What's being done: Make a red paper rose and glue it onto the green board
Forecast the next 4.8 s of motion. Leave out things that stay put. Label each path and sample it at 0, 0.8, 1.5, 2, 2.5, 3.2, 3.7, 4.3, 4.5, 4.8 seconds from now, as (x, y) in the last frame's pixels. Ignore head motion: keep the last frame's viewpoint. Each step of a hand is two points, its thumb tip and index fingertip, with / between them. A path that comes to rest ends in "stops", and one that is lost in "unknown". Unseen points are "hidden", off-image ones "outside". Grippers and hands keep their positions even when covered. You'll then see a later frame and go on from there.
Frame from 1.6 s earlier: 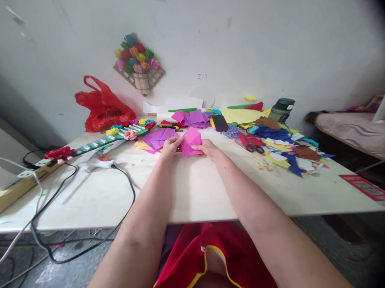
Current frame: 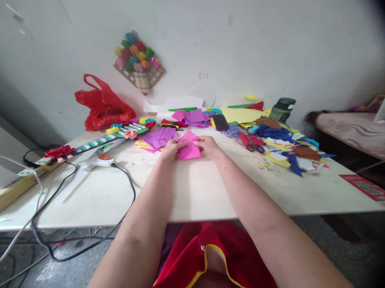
left hand: (189, 144)/(188, 142) (184, 143)/(184, 141) (183, 142)/(184, 139) (185, 142)/(184, 140) (186, 142)/(186, 138) (188, 142)/(186, 138) (189, 143)/(185, 142) (185, 140)/(184, 142) (183, 139)/(185, 141) (181, 142)/(184, 142)

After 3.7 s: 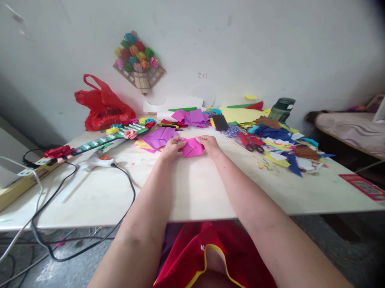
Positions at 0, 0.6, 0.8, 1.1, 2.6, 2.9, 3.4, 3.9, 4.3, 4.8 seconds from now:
left hand: (189, 143)/(185, 142) (184, 140)/(184, 142) (183, 139)/(185, 141) (181, 142)/(183, 142) (180, 135)/(183, 142) (186, 139)/(182, 145) (187, 138)/(185, 144) stops
right hand: (194, 137)/(201, 143) (194, 137)/(201, 144) (194, 137)/(201, 144) (195, 137)/(201, 144) (193, 138)/(200, 144) (191, 139)/(198, 144) (190, 141)/(192, 140) (190, 141)/(195, 144) stops

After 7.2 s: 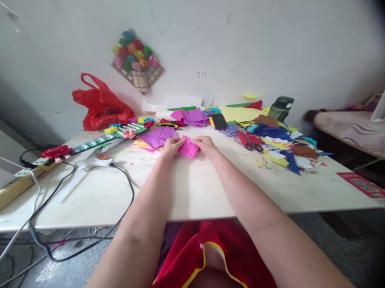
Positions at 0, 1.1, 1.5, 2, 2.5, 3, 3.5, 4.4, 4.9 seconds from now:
right hand: (188, 140)/(195, 145) (188, 143)/(192, 145) (189, 141)/(192, 144) (190, 140)/(192, 143) (191, 143)/(191, 142) (193, 143)/(191, 142) (194, 141)/(191, 138) (195, 142)/(191, 140) (196, 137)/(192, 139)

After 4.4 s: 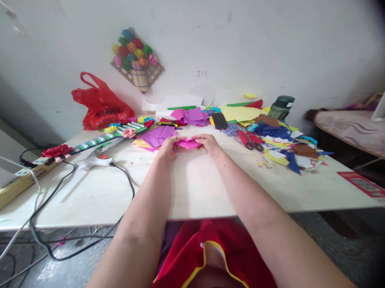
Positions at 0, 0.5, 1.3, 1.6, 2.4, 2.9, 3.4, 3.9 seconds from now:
left hand: (180, 140)/(186, 138) (186, 142)/(186, 138) (186, 144)/(188, 138) (186, 144)/(188, 138) (185, 141)/(189, 140) (188, 140)/(186, 144) (189, 143)/(185, 147) (191, 144)/(188, 147)

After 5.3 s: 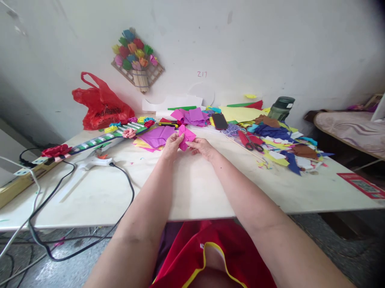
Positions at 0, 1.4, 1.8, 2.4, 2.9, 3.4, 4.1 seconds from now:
magenta folded paper: (186, 137) (188, 142) (190, 143) stops
left hand: (186, 134)/(182, 137) (189, 141)/(184, 140) (191, 144)/(187, 143) (191, 145)/(188, 144) (188, 143)/(187, 140) stops
right hand: (185, 143)/(187, 144) (188, 141)/(192, 145) (189, 143)/(195, 144) (189, 144)/(193, 144) (190, 142)/(191, 141) (192, 143)/(190, 140) (197, 137)/(192, 140)

